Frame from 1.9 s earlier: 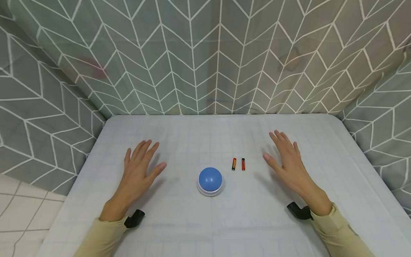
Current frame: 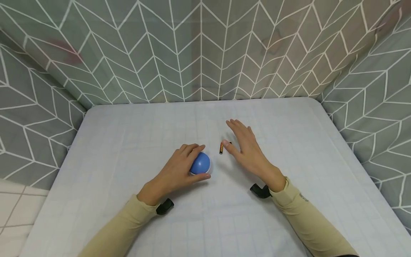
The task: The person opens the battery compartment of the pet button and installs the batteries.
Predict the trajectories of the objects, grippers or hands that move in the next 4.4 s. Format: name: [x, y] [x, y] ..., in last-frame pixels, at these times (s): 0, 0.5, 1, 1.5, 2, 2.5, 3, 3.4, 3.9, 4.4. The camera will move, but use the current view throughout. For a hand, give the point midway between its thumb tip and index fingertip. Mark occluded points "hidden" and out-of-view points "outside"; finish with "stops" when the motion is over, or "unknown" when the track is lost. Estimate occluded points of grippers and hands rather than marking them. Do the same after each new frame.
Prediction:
blue and white pet button: [200, 164] [201, 165] [199, 160] [198, 156] [197, 158] [198, 161] [199, 163] [200, 164] [202, 163] [201, 161]
left hand: [206, 162] [204, 166] [203, 162] [201, 157] [200, 154] [199, 153] [200, 156] [197, 160] stops
right hand: [224, 132] [223, 135] [221, 137] [216, 141] [213, 145] [209, 153] [208, 156] stops

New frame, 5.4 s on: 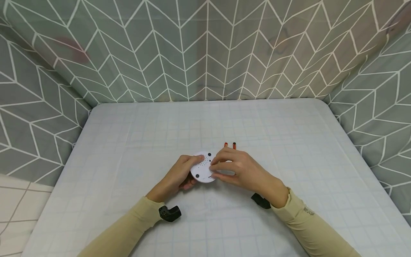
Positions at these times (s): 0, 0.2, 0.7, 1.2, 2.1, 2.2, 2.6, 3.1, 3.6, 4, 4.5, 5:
white battery cover: [209, 172] [208, 172] [208, 172] [208, 174] [209, 174] [209, 173] [208, 173] [208, 173] [210, 176] [213, 176] [216, 170] [223, 157]
right hand: [212, 175] [212, 175] [211, 176] [211, 177] [209, 177] [208, 177] [210, 176] [209, 178] [210, 181] [212, 182] [215, 175] [221, 162]

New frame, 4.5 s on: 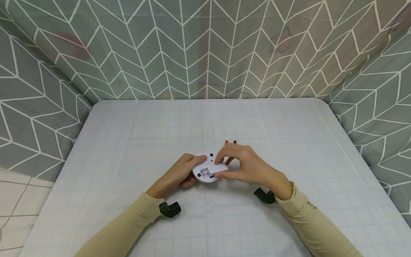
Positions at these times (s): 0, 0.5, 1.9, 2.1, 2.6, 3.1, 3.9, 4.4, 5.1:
white battery cover: [218, 168] [225, 155] [248, 140] [249, 140] stops
orange and black battery: [235, 143] [235, 143] [235, 143] [235, 143] [235, 143] [235, 143] [237, 145] [238, 147] [241, 149]
right hand: [216, 173] [223, 160] [245, 140] [246, 142] [246, 143] [237, 147] [235, 147] [235, 151] [237, 154]

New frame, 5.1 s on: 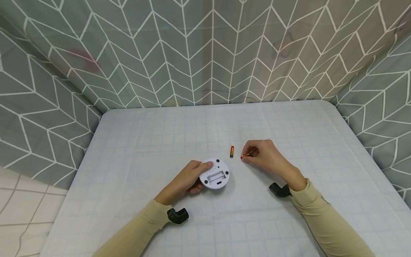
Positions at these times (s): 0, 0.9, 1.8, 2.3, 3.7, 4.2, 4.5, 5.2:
orange and black battery: [246, 155] [231, 167] [223, 172] [221, 173] [215, 179] stops
right hand: [243, 159] [228, 171] [220, 177] [220, 175] [219, 174] [218, 173] [219, 173] [225, 163]

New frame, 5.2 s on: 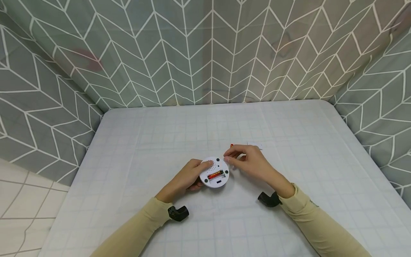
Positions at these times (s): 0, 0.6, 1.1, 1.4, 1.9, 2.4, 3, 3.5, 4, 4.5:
orange and black battery: [232, 146] [232, 146] [232, 151] [235, 155] [235, 157] [231, 154] [226, 158] [219, 170] [216, 178] [216, 179]
right hand: [224, 160] [233, 149] [233, 153] [232, 159] [231, 159] [227, 155] [222, 160] [214, 174] [209, 184] [209, 186]

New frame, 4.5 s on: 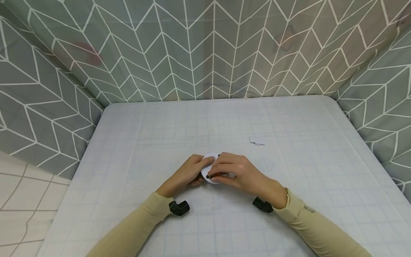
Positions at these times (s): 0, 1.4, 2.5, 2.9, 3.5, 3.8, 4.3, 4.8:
right hand: [210, 181] [210, 171] [214, 173] [225, 154] [255, 131] [257, 133] [256, 138] [255, 141]

